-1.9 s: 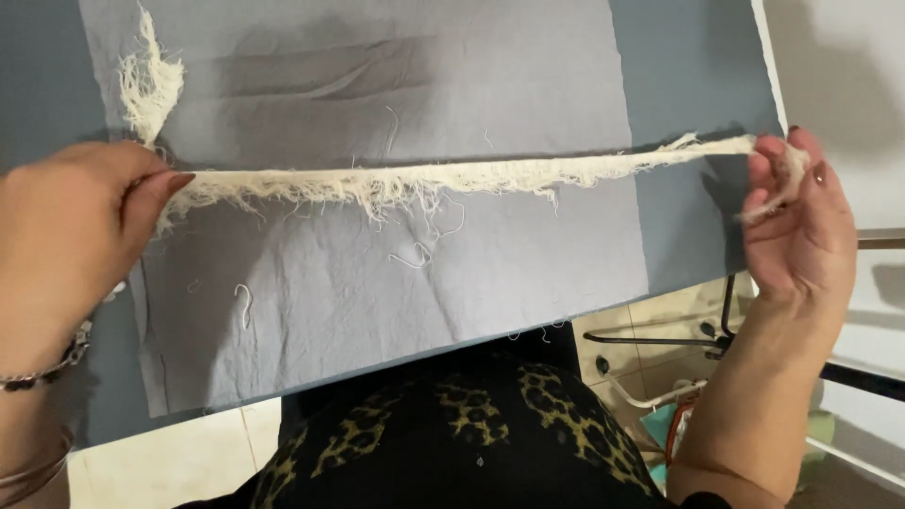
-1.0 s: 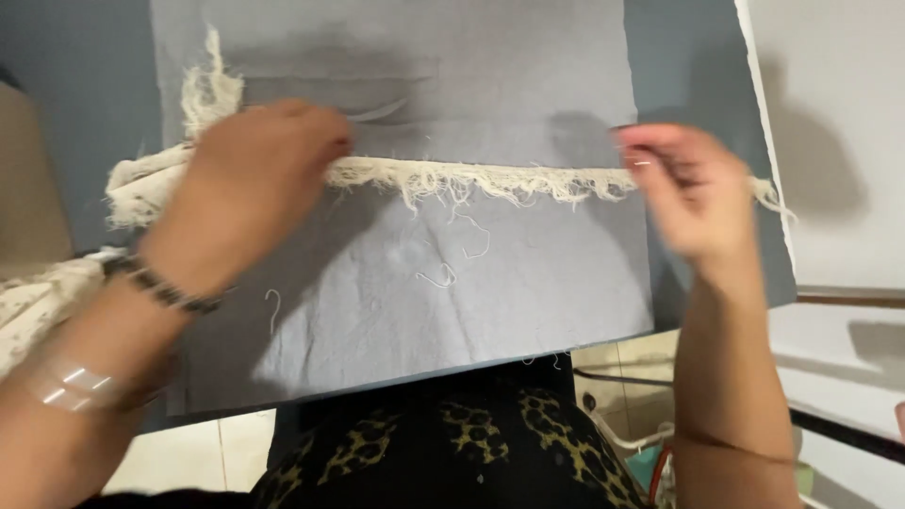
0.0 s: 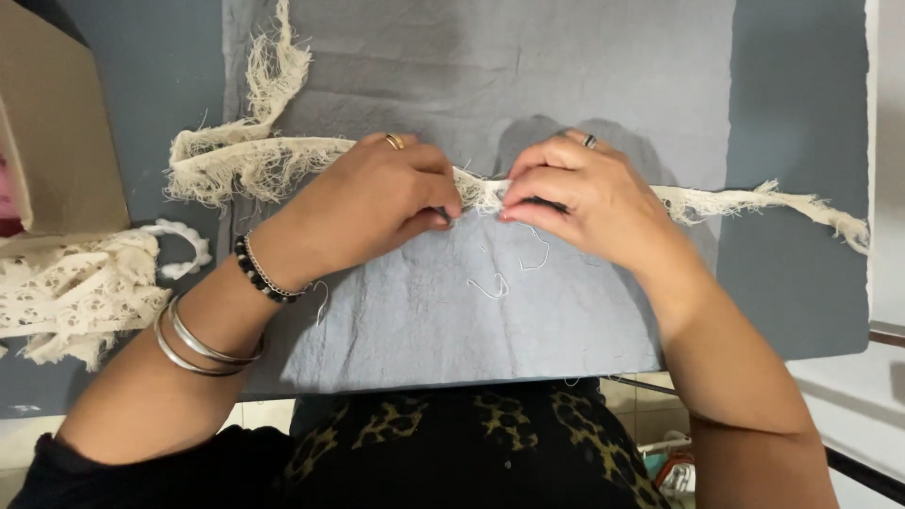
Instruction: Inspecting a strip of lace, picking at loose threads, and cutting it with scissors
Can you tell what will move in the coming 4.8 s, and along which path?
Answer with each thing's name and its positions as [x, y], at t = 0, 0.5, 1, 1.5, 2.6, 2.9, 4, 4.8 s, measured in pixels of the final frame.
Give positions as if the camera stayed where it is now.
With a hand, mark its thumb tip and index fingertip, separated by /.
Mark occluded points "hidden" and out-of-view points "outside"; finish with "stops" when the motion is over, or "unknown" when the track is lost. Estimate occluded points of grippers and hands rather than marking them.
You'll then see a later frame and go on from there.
frayed cream lace strip: [471, 194] [469, 191] [472, 192] [476, 206] [461, 187] [458, 192] [470, 214] [469, 194]
left hand: [447, 225]/[440, 218] [461, 168]/[449, 163] [467, 182]/[465, 178] [465, 229]/[459, 214] [487, 208]/[490, 187] [487, 206]/[495, 190] [487, 183]/[458, 216] [453, 156]/[455, 184]
right hand: [503, 213]/[509, 206] [518, 168]/[513, 172] [505, 165]/[512, 172] [501, 179]/[502, 195] [523, 172]/[522, 180] [528, 165]/[531, 197] [519, 182]/[520, 194] [573, 149]/[557, 189]

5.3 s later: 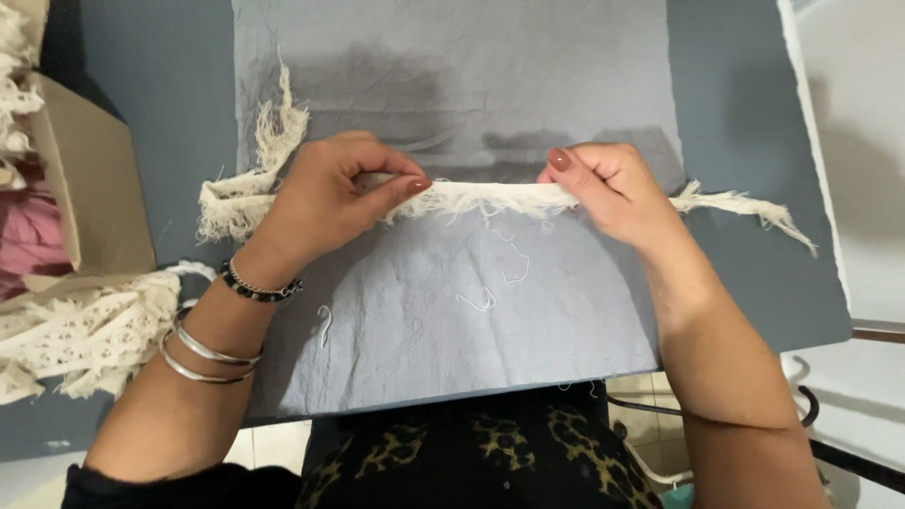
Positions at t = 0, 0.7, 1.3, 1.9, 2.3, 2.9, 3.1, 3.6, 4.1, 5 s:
frayed cream lace strip: [445, 197] [445, 204] [395, 295] [383, 263] [377, 259] [371, 257] [371, 256] [373, 254] [382, 256] [374, 252]
left hand: [420, 188]/[419, 178] [391, 189]/[393, 199] [306, 281]/[298, 294] [521, 256]/[540, 272] [554, 279]/[562, 279] [559, 277]/[564, 262] [561, 274]/[569, 261] [558, 276]/[562, 277] [587, 285]/[595, 280] [575, 280]/[610, 231]
right hand: [552, 156]/[553, 201] [551, 209]/[552, 209] [700, 307]/[672, 297] [718, 263]/[696, 249] [728, 260]/[731, 246] [599, 265]/[594, 259] [601, 259]/[593, 271] [631, 281]/[626, 273] [636, 269]/[638, 244] [600, 284]/[593, 290]

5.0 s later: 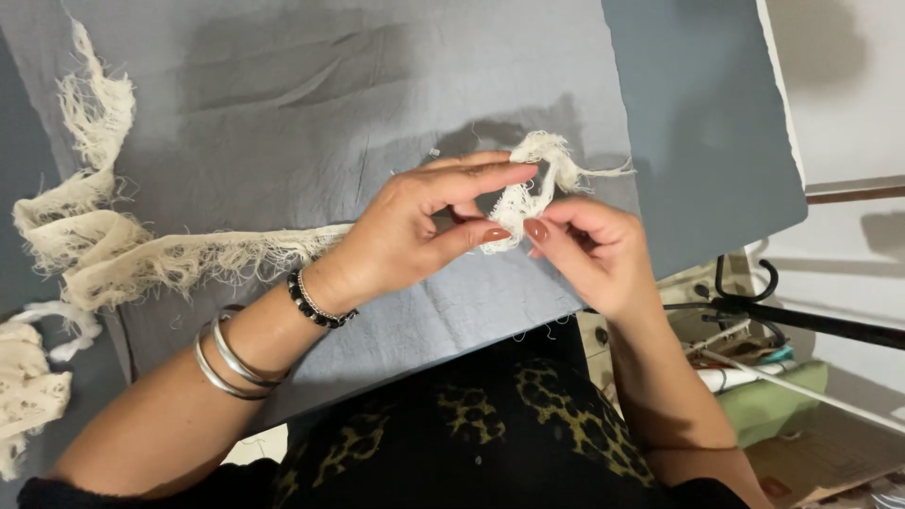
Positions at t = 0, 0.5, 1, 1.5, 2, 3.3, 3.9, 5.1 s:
left hand: [501, 231]/[527, 167] [494, 200]/[514, 163] [492, 212]/[521, 167] [494, 236]/[539, 191] [491, 233]/[541, 182] [492, 262]/[561, 221] [495, 261]/[565, 192] [453, 241]/[431, 240]
right hand: [534, 227]/[528, 235] [545, 250]/[532, 237] [561, 212]/[577, 203] [520, 224]/[536, 221] [581, 223]/[593, 210] [532, 264]/[513, 209] [592, 256]/[599, 239] [592, 226]/[582, 215]

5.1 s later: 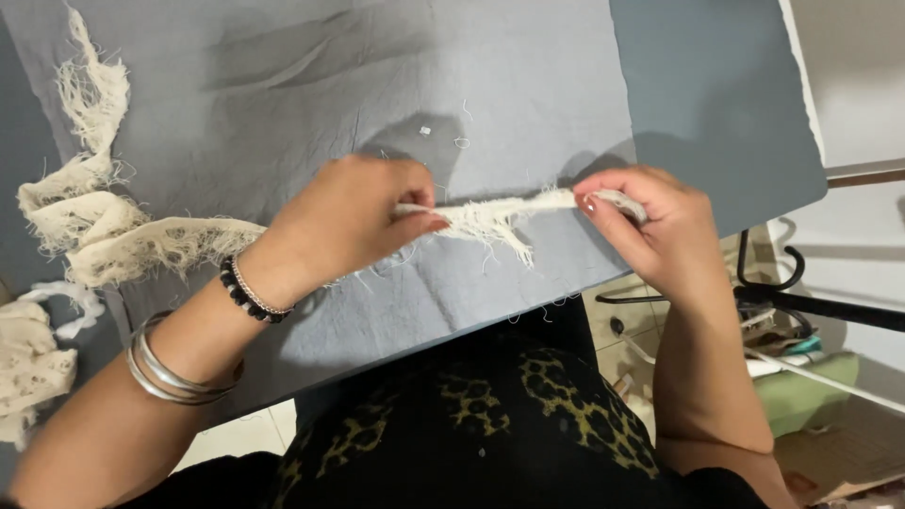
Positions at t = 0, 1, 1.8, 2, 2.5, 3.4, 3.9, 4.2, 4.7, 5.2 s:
frayed cream lace strip: [233, 238] [268, 239] stops
left hand: [442, 221]/[420, 221] [533, 202]/[532, 190] [535, 208]/[543, 211] [532, 207]/[542, 211] [523, 194]/[513, 206] [538, 202]/[539, 210] [538, 209]/[541, 218] [537, 194]/[531, 212] [542, 205]/[556, 206] [534, 207]/[547, 189]
right hand: [585, 204]/[574, 192] [567, 212]/[566, 167] [584, 176]/[585, 175] [545, 235]/[548, 175] [580, 218]/[573, 220] [572, 228]/[563, 236] [567, 238]/[566, 238] [571, 249]/[567, 236] [560, 244]/[559, 180] [577, 199]/[562, 200]

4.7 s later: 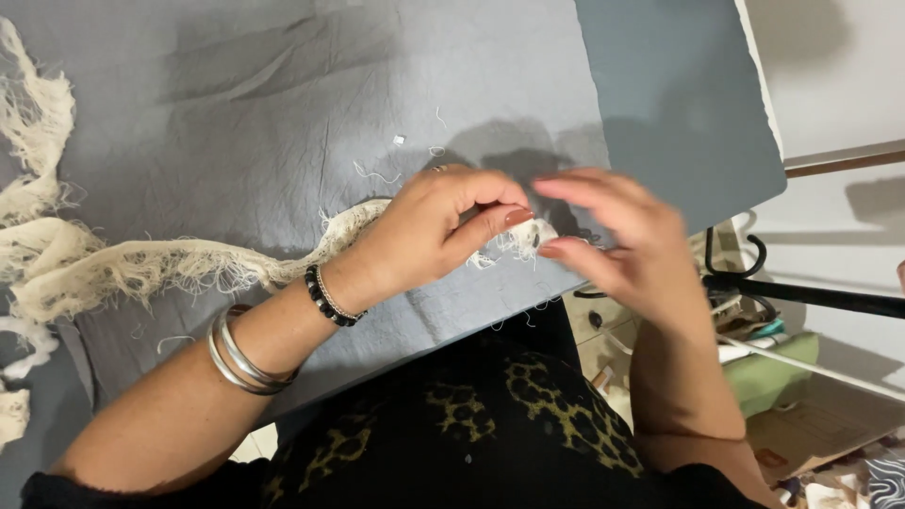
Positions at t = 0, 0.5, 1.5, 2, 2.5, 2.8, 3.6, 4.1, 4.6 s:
left hand: [520, 214]/[534, 213] [512, 216]/[525, 197] [500, 262]/[498, 236] [520, 263]/[487, 246] [524, 219]/[500, 235] [496, 246]/[492, 235] [516, 220]/[513, 232] [487, 202]/[457, 222] [518, 219]/[532, 219]
right hand: [540, 250]/[536, 187] [554, 206]/[540, 207] [539, 197]/[535, 206] [549, 191]/[543, 201] [546, 203]/[547, 204] [561, 195]/[558, 203] [539, 208]/[532, 223] [573, 220]/[555, 206] [547, 231]/[536, 241]

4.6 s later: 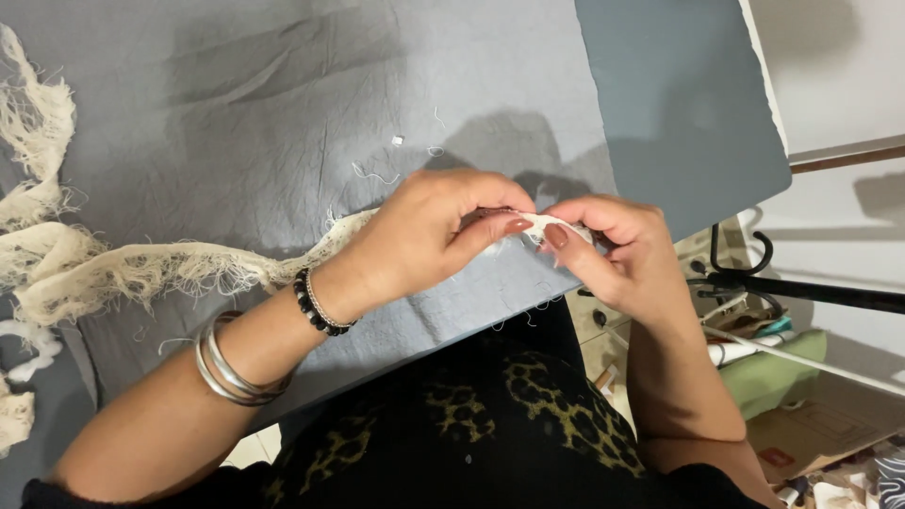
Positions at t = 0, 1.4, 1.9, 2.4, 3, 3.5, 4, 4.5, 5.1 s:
frayed cream lace strip: [238, 267] [240, 268] [240, 268] [243, 267] [247, 268] [240, 270] [242, 269] [239, 269] [207, 275]
left hand: [517, 219]/[532, 218] [513, 237]/[523, 223] [532, 236]/[532, 222] [523, 215]/[524, 225] [528, 235]/[533, 222] [538, 233]/[538, 231] [524, 202]/[520, 225] [523, 216]/[520, 190] [502, 181]/[535, 127]
right hand: [547, 230]/[537, 240] [537, 228]/[531, 195] [554, 227]/[537, 204] [516, 255]/[524, 205] [576, 196]/[562, 224] [619, 186]/[574, 192] [589, 192]/[595, 181] [547, 207]/[550, 200] [588, 152]/[571, 154]

